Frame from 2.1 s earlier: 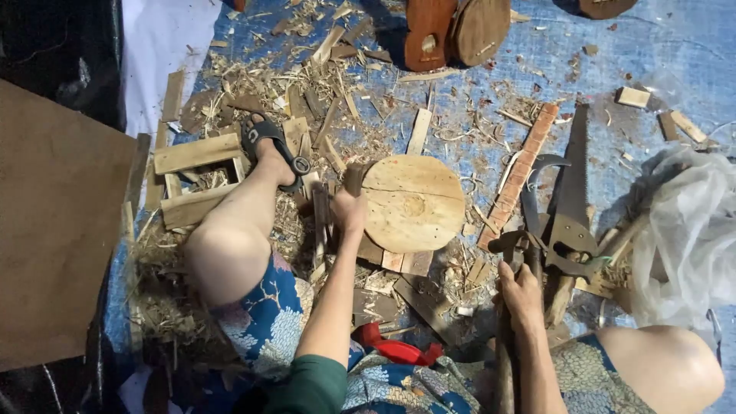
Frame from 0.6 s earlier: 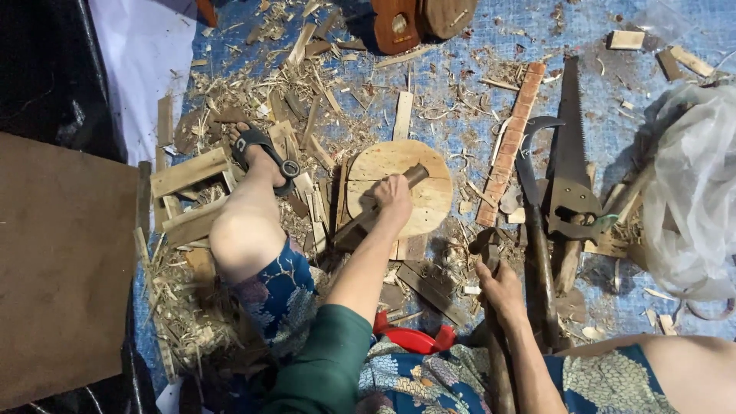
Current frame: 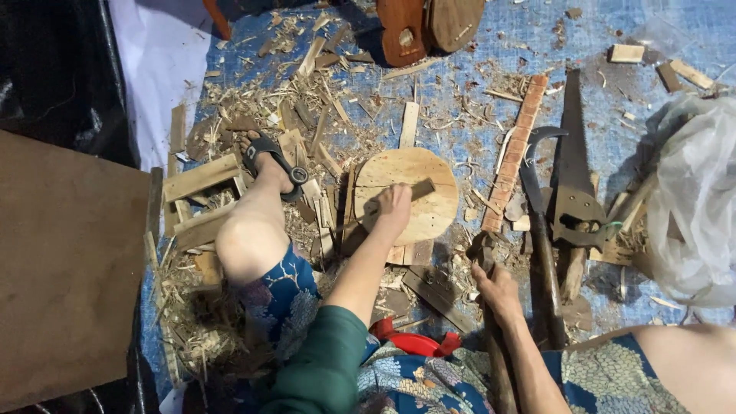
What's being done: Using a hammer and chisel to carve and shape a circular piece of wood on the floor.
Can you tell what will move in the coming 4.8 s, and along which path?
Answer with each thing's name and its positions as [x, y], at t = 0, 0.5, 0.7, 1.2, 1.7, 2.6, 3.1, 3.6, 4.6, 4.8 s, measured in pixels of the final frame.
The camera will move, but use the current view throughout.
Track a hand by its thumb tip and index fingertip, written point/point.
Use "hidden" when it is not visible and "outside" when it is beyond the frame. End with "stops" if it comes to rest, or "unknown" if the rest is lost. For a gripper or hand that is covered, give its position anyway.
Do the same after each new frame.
wooden-handled chisel: [393, 200] [386, 199] [386, 202] [386, 201] [380, 202] [383, 202] [410, 179] [443, 221] [409, 204] [413, 202]
claw hammer with wooden handle: [491, 310] [491, 313] [491, 312] [489, 313] [489, 312] [487, 315] [489, 307] [493, 308] [502, 291] [497, 268]
left hand: [408, 203]/[404, 198] [404, 197]/[407, 195] [401, 203]/[405, 198] [404, 208]/[404, 198] [402, 198]/[401, 196] [399, 198]/[400, 196] [445, 171]/[437, 156] [486, 221]/[474, 219] [441, 192]/[435, 195] [438, 188]/[433, 196]
right hand: [474, 267]/[481, 277] [471, 271]/[480, 281] [469, 272]/[479, 282] [468, 271]/[478, 281] [468, 272]/[477, 281] [465, 274]/[473, 281] [469, 269]/[476, 277] [477, 271]/[482, 279] [496, 257]/[492, 264] [491, 235]/[490, 219]

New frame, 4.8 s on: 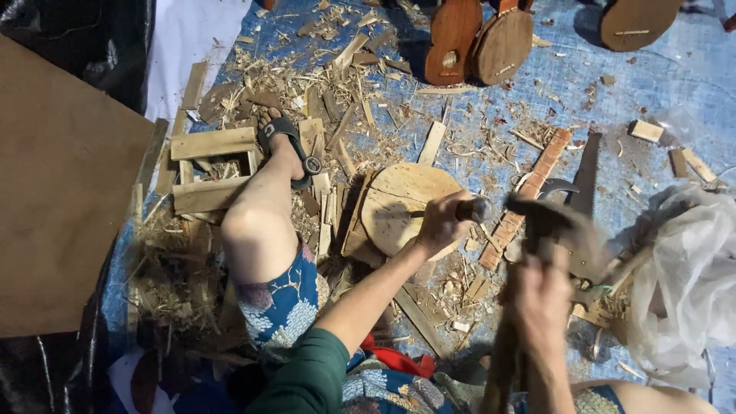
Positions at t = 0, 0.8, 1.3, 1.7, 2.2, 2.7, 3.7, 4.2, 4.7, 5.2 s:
wooden-handled chisel: [447, 213] [428, 214] [453, 229] [442, 272] [436, 217] [407, 194] [415, 197] [432, 208] stops
claw hammer with wooden handle: [526, 293] [522, 283] [517, 309] [534, 327] [521, 315] [517, 314] [513, 311] [510, 308] [516, 280] [507, 275]
left hand: [476, 205]/[469, 212] [461, 211]/[455, 211] [486, 225]/[476, 233] [463, 285]/[477, 282] [471, 211]/[461, 217] [431, 180]/[427, 180] [446, 187]/[434, 190] [470, 207]/[460, 205] [467, 205]/[465, 203] [463, 206]/[461, 202]
right hand: [529, 261]/[527, 246] [512, 253]/[510, 250] [525, 269]/[520, 276] [550, 286]/[543, 291] [530, 278]/[522, 285] [524, 276]/[518, 284] [517, 273]/[513, 280] [510, 273]/[506, 281] [502, 239]/[499, 235] [500, 246]/[502, 228]

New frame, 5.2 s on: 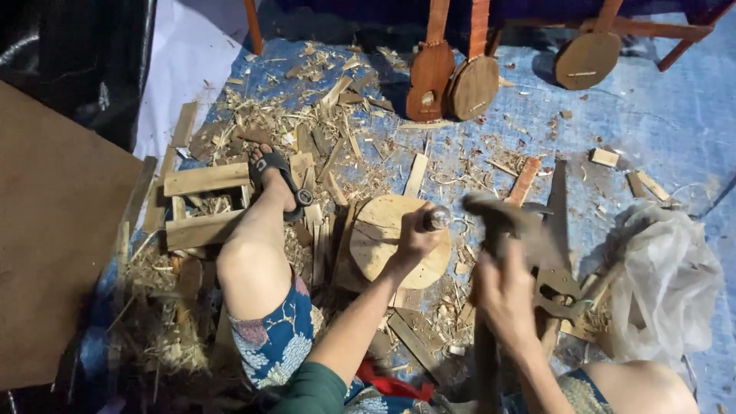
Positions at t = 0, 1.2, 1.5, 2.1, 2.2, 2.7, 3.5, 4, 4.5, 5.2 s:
wooden-handled chisel: [420, 228] [428, 294] [432, 288] [364, 225] [365, 225] [361, 216] [340, 220] [343, 218] [345, 216] [361, 212]
claw hammer with wooden handle: [492, 290] [525, 324] [521, 324] [514, 321] [512, 322] [510, 320] [507, 318] [505, 320] [501, 319] [497, 317]
left hand: [446, 226]/[444, 223] [462, 308]/[457, 309] [467, 297]/[459, 300] [372, 200]/[370, 207] [377, 200]/[376, 209] [373, 201]/[363, 191] [334, 198]/[316, 191] [343, 198]/[325, 190] [351, 199]/[334, 189] [376, 189]/[360, 187]
right hand: [484, 263]/[484, 246] [540, 282]/[534, 284] [535, 283]/[531, 286] [527, 278]/[522, 286] [525, 278]/[521, 284] [523, 277]/[517, 284] [518, 276]/[513, 285] [515, 277]/[511, 284] [512, 277]/[507, 283] [506, 274]/[502, 282]

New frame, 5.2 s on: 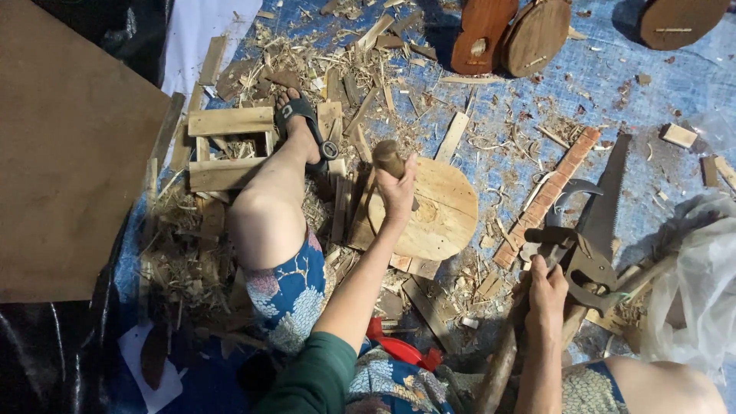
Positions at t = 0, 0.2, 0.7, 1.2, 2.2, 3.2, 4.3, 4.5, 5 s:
wooden-handled chisel: [396, 177] [417, 188] [423, 197] [402, 183] [470, 244] stops
claw hammer with wooden handle: [526, 300] [516, 290] [502, 241] [514, 273] [535, 305] [537, 309] [531, 308] stops
left hand: [414, 154]/[397, 150] [441, 165]/[426, 159] [449, 184]/[437, 176] [423, 160]/[414, 162] [499, 248]/[497, 243] [508, 249]/[499, 246] [505, 240]/[498, 245] [513, 252]/[498, 244] [510, 251]/[497, 249]
right hand: [542, 258]/[536, 265] [520, 246]/[518, 253] [462, 197]/[476, 176] [519, 229]/[510, 229] [551, 262]/[544, 269] [552, 270]/[545, 279] [546, 267]/[539, 272] [546, 268]/[536, 275] [545, 271]/[534, 278]

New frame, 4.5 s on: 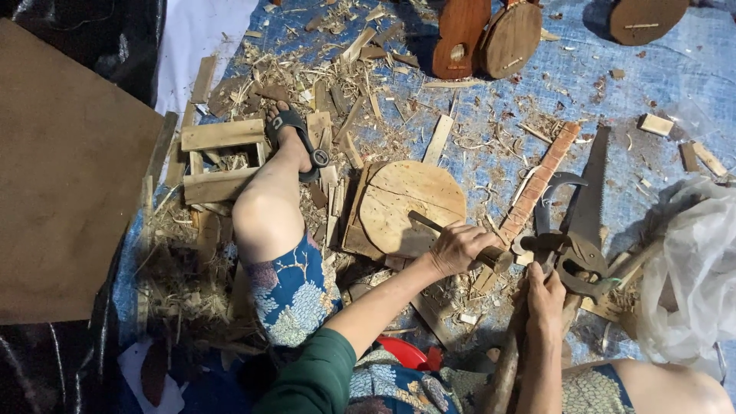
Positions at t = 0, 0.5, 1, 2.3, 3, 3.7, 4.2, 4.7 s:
wooden-handled chisel: [459, 240] [458, 243] [459, 246] [440, 208] [445, 216] [449, 233] [433, 203] [426, 206]
claw hammer with wooden handle: [524, 306] [524, 307] [523, 307] [525, 290] [525, 298] [531, 309] [513, 304] [518, 270]
left hand: [504, 251]/[489, 244] [501, 250]/[488, 248] [492, 250]/[494, 254] [471, 198]/[466, 200] [476, 210]/[474, 206] [492, 237]/[474, 237] [466, 193]/[453, 198] [459, 204]/[450, 202]
right hand: [538, 265]/[529, 273] [537, 268]/[527, 276] [535, 267]/[527, 275] [518, 250]/[510, 248] [525, 258]/[520, 259] [535, 270]/[530, 278] [512, 264]/[510, 273] [506, 235]/[511, 246]

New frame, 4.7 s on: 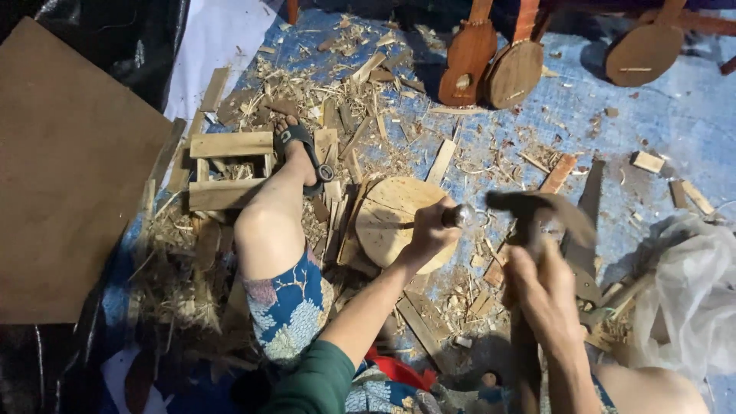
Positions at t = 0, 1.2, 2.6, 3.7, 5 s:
wooden-handled chisel: [435, 221] [437, 275] [382, 197] [399, 200] [443, 227]
claw hammer with wooden handle: [526, 287] [559, 336] [532, 325] [524, 322] [519, 323]
left hand: [467, 221]/[458, 218] [453, 293]/[453, 295] [392, 171]/[392, 185] [419, 182]/[413, 187] [475, 220]/[469, 218]
right hand: [514, 253]/[518, 263] [577, 294]/[573, 297] [539, 283]/[534, 292] [529, 281]/[526, 292] [520, 280]/[520, 289]

